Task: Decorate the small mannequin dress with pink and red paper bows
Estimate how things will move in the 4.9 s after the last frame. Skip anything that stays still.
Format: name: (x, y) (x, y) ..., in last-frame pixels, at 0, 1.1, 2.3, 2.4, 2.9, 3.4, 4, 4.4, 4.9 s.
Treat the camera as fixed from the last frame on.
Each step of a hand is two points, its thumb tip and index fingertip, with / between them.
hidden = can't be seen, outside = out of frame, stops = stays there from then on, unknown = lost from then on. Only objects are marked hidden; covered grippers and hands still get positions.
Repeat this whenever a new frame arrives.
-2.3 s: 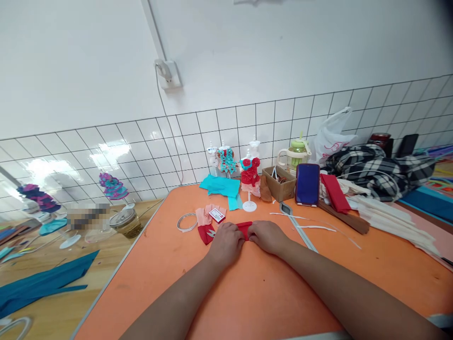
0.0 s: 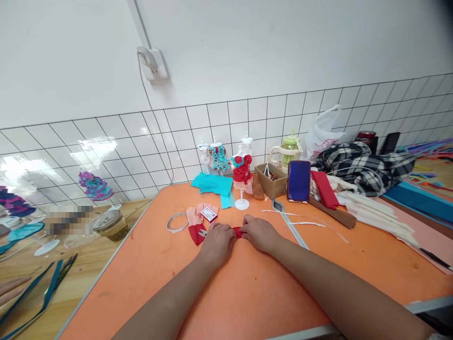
red crepe paper bow piece: (238, 231) (239, 235) (234, 227) (234, 227) (234, 227) (232, 221) (238, 223) stops
short thin wire: hidden hidden hidden hidden (278, 215) (242, 228) (235, 226) (237, 227) (233, 227)
left hand: (234, 236)/(235, 241) (234, 233)/(238, 235) (228, 230)/(232, 232) (229, 229)/(232, 231) (230, 229)/(233, 232) (229, 224)/(230, 225) (232, 227)/(235, 228) (233, 229)/(238, 231) (231, 225)/(233, 227)
right hand: (243, 235)/(244, 235) (244, 233)/(242, 232) (278, 206)/(280, 209) (283, 209)/(284, 211) (280, 223)/(281, 219) (243, 227)/(243, 232) (236, 229)/(238, 235) (237, 229)/(240, 232) (236, 226)/(235, 229)

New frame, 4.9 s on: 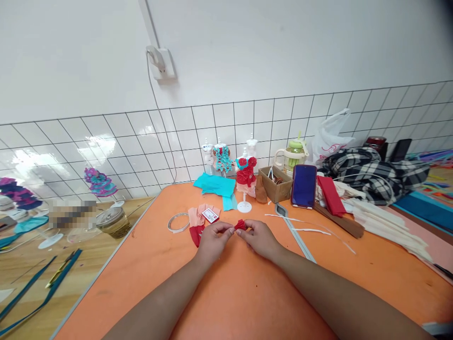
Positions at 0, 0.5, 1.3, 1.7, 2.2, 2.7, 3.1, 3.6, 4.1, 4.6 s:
red crepe paper bow piece: (239, 226) (243, 231) (248, 232) (238, 221) (249, 251) (236, 239) (237, 222) (246, 238) (243, 233) (246, 238)
short thin wire: (235, 230) (240, 233) (244, 237) (237, 226) (245, 243) (240, 234) (237, 226) (242, 238) (239, 234) (240, 235)
left hand: (233, 229)/(235, 230) (237, 233)/(241, 236) (239, 237)/(241, 241) (233, 226)/(234, 227) (234, 245)/(243, 248) (234, 239)/(236, 244) (235, 226)/(237, 229) (239, 238)/(242, 241) (233, 237)/(239, 235) (236, 238)/(240, 236)
right hand: (239, 231)/(237, 233) (244, 234)/(236, 220) (246, 237)/(243, 227) (242, 229)/(239, 229) (246, 239)/(247, 242) (240, 237)/(244, 239) (241, 229)/(240, 231) (245, 238)/(241, 234) (242, 231)/(243, 233) (241, 234)/(243, 235)

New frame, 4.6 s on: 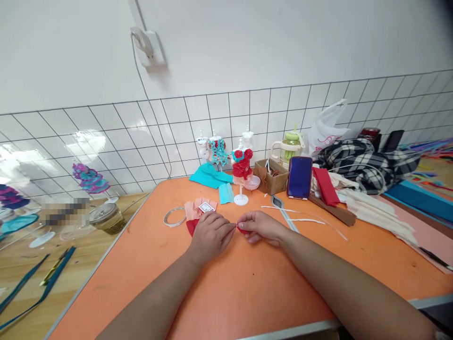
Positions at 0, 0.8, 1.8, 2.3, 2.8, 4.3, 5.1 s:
red crepe paper bow piece: (242, 230) (238, 226) (235, 225) (236, 222) (235, 228) (174, 210) (180, 209)
left hand: (232, 230)/(236, 227) (233, 229)/(235, 232) (232, 228)/(232, 234) (232, 223)/(233, 226) (235, 228)/(234, 233) (176, 211)/(176, 214) (182, 209)/(182, 214)
right hand: (237, 225)/(239, 227) (239, 230)/(237, 230) (240, 231)/(233, 216) (240, 222)/(238, 220) (236, 232)/(235, 229) (190, 242)/(191, 223) (200, 237)/(198, 226)

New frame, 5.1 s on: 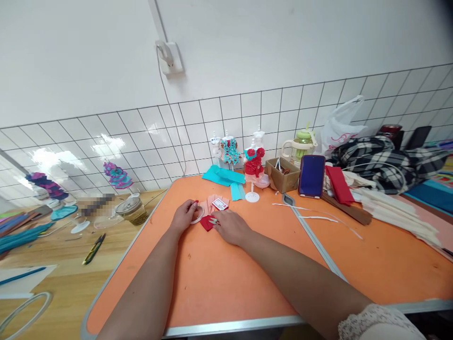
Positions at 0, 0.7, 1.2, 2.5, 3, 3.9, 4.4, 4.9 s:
red crepe paper bow piece: (196, 203) (229, 210) (232, 204) (244, 212) (242, 212) (239, 210) (245, 203) (241, 217)
black thread snips: (214, 221) (253, 226) (250, 215) (247, 215) (248, 215) (250, 207) (260, 204) (251, 214)
left hand: (198, 203)/(197, 207) (231, 206)/(233, 213) (234, 203)/(235, 208) (244, 211)/(245, 216) (243, 211)/(245, 214) (239, 207)/(242, 205) (242, 210)/(243, 199) (237, 217)/(242, 215)
right hand: (215, 228)/(213, 218) (258, 229)/(254, 226) (248, 208)/(245, 217) (247, 211)/(247, 220) (247, 210)/(245, 221) (249, 206)/(250, 215) (247, 209)/(256, 211) (245, 221)/(250, 220)

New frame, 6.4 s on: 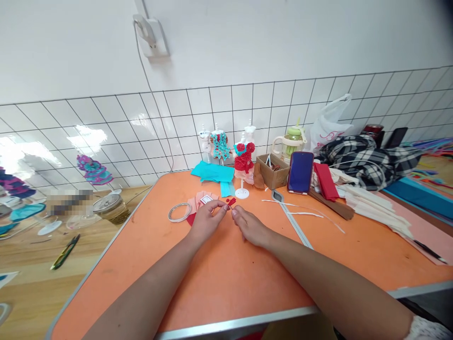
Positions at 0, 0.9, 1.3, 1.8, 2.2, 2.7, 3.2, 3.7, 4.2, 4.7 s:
red crepe paper bow piece: (230, 203) (233, 203) (233, 208) (232, 210) (228, 206) (233, 210) (230, 213) (223, 211) (215, 208) (217, 212)
black thread snips: (233, 211) (246, 204) (248, 202) (246, 202) (234, 211) (235, 215) (244, 203) (248, 197) (247, 177) (247, 177)
red paper offcut: hidden hidden hidden hidden hidden hidden (219, 175) (219, 175) (219, 175) (230, 171)
left hand: (228, 206)/(229, 210) (228, 206)/(233, 202) (231, 213)/(235, 204) (230, 212)/(232, 213) (228, 209)/(229, 212) (232, 213)/(234, 218) (232, 213)/(234, 218) (223, 205)/(229, 208) (211, 203)/(220, 206) (214, 205)/(223, 211)
right hand: (233, 213)/(236, 223) (232, 210)/(233, 201) (236, 208)/(238, 208) (237, 205)/(236, 211) (235, 210)/(234, 222) (233, 211)/(237, 224) (232, 211)/(234, 223) (247, 213)/(246, 210) (228, 201)/(223, 204) (213, 179)/(215, 176)

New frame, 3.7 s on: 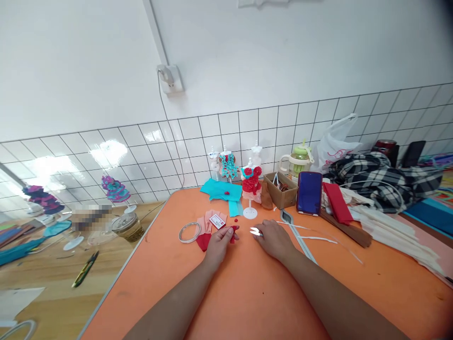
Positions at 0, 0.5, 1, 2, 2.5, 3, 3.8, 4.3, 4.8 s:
red crepe paper bow piece: (233, 233) (226, 231) (227, 233) (232, 229) (233, 231) (237, 233) (243, 238) (240, 236) (243, 238)
black thread snips: (258, 232) (258, 215) stops
red paper offcut: (227, 194) (227, 194) (238, 191) (274, 183) hidden hidden hidden hidden hidden
left hand: (233, 228)/(239, 230) (222, 226)/(231, 228) (224, 227)/(233, 232) (229, 230)/(235, 232) (237, 239)/(236, 224) (240, 239)/(239, 226) (240, 239)/(241, 231) (242, 239)/(241, 243) (239, 240)/(238, 245)
right hand: (257, 235)/(256, 231) (237, 221)/(233, 224) (222, 197)/(224, 194) (268, 185)/(263, 180) (271, 191)/(271, 189) (244, 235)/(243, 232) (249, 243)/(248, 243) (245, 240)/(245, 241) (243, 240)/(241, 230)

